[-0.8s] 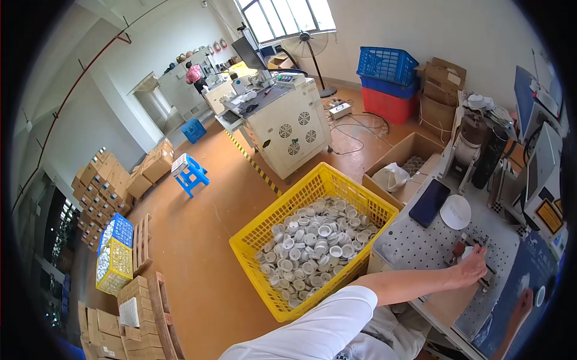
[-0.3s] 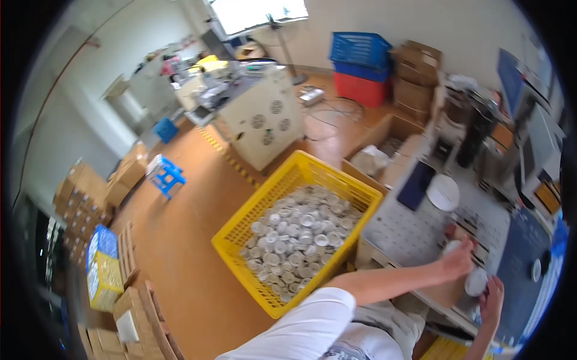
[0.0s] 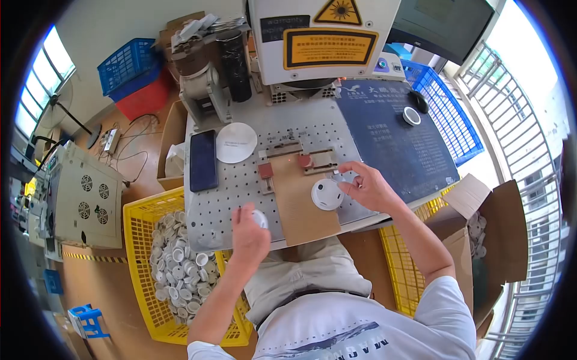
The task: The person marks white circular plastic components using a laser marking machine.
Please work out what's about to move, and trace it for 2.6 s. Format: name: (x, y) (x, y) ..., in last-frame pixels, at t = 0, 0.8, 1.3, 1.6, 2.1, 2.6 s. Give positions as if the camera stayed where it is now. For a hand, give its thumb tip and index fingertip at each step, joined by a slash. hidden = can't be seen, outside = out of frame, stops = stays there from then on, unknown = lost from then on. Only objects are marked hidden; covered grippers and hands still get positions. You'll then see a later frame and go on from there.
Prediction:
white round plastic cap: (259, 220) (235, 222) (236, 222) (235, 222) (227, 233) hidden
white round plastic cap: (327, 194) (327, 194) (289, 185) (287, 176) (286, 168) (284, 171)
left hand: (262, 230)/(260, 221) (237, 231)/(234, 217) (239, 230)/(236, 221) (239, 232)/(236, 222) (227, 240)/(224, 222) (145, 263)/(136, 248)
right hand: (344, 183)/(346, 174) (312, 214)/(323, 194) (292, 198)/(297, 181) (291, 189)/(294, 174) (297, 176)/(303, 161) (407, 119)/(409, 117)

